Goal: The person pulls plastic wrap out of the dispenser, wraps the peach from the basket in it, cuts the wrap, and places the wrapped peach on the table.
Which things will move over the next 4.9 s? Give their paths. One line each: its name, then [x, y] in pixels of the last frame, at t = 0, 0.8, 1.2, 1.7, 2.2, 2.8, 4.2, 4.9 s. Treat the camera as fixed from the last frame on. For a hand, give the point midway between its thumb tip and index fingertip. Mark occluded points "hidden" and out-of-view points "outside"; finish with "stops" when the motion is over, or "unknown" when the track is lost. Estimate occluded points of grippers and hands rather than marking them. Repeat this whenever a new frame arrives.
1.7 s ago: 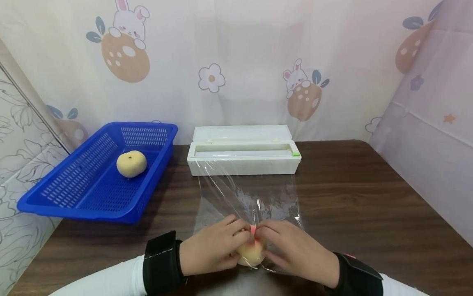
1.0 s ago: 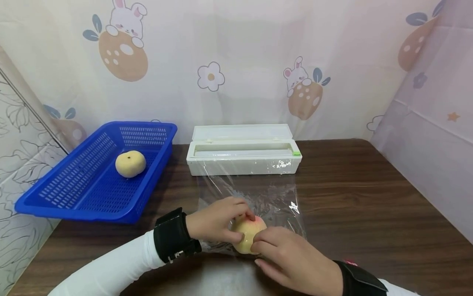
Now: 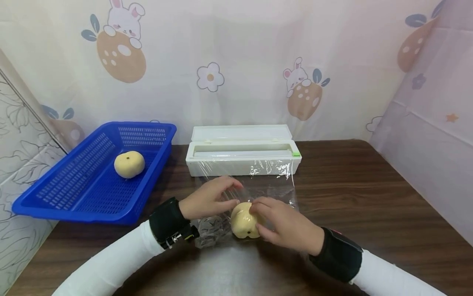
yellow-pink peach: [246, 220] [250, 218] [247, 213] [247, 209] [250, 203] [252, 198] [252, 199] [256, 203]
sheet of clear plastic wrap: [248, 201] [248, 197] [249, 194] [249, 193] [251, 190] [256, 190] [258, 194] [272, 199]
left hand: [249, 201] [255, 217] [255, 210] [255, 197] [253, 209] [254, 200] [255, 186] [277, 160]
right hand: [261, 221] [259, 210] [261, 219] [259, 213] [260, 205] [262, 194] [276, 187] [294, 171]

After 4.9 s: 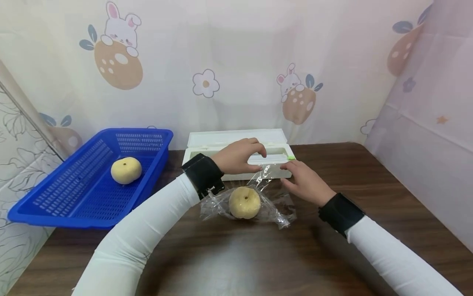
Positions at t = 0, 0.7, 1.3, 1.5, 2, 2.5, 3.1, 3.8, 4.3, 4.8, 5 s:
left hand: [271, 164] [288, 155] [298, 155] [299, 155] [300, 157] [298, 161] [304, 157] stops
right hand: [289, 175] [291, 171] [293, 170] [294, 170] [294, 171] [295, 173] [297, 175] stops

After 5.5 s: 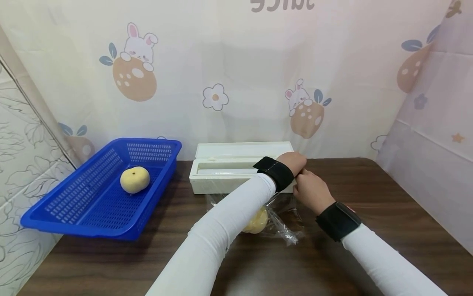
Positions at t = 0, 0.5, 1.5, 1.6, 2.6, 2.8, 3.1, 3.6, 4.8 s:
left hand: [307, 169] [305, 169] [292, 169] [292, 169] [286, 170] [283, 170] [276, 170] [263, 172] [255, 169]

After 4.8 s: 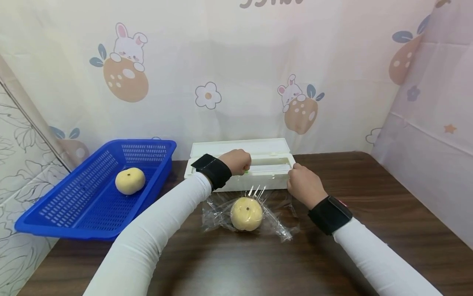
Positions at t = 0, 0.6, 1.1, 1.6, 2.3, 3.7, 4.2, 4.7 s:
green slide cutter: [246, 172] [242, 172] [226, 172] [219, 173] [211, 173] [190, 174] stops
left hand: [249, 166] [245, 166] [229, 166] [221, 167] [214, 172] [191, 174] [194, 173] [215, 175]
right hand: [301, 181] [301, 181] [301, 181] [301, 181] [302, 181] [302, 181] [300, 179] [282, 180]

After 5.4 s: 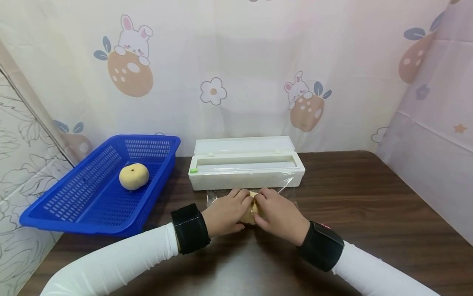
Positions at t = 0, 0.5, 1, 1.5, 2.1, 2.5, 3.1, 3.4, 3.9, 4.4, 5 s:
yellow-pink peach: [251, 208] [250, 203] [249, 216] [251, 241] [251, 240] [253, 237] [255, 234] [258, 234] [259, 235] [258, 233] [257, 227]
sheet of clear plastic wrap: [251, 201] [251, 200] [250, 209] [251, 244] [250, 245] [252, 242] [255, 238] [261, 236] [261, 234] [260, 233] [258, 230]
left hand: [255, 214] [254, 201] [254, 217] [254, 247] [253, 246] [255, 243] [258, 232] [264, 238] [261, 239] [260, 238] [262, 229]
right hand: [262, 210] [260, 204] [260, 219] [262, 250] [266, 245] [267, 241] [269, 237] [268, 236] [268, 237] [269, 235] [269, 221]

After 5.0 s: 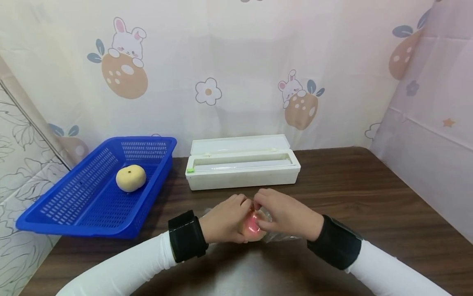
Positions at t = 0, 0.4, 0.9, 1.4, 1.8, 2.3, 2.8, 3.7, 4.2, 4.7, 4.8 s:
yellow-pink peach: [253, 224] [251, 219] [248, 215] [249, 215] [253, 216] stops
sheet of clear plastic wrap: [255, 227] [251, 222] [245, 220] [246, 219] [253, 218] [257, 216] [261, 215] [259, 216] [257, 216] stops
left hand: [258, 226] [258, 220] [254, 215] [256, 212] [256, 218] stops
right hand: [265, 217] [261, 221] [259, 213] [259, 212] [258, 211] [267, 209] [291, 215] [292, 218] [286, 211] [270, 210] [268, 210]

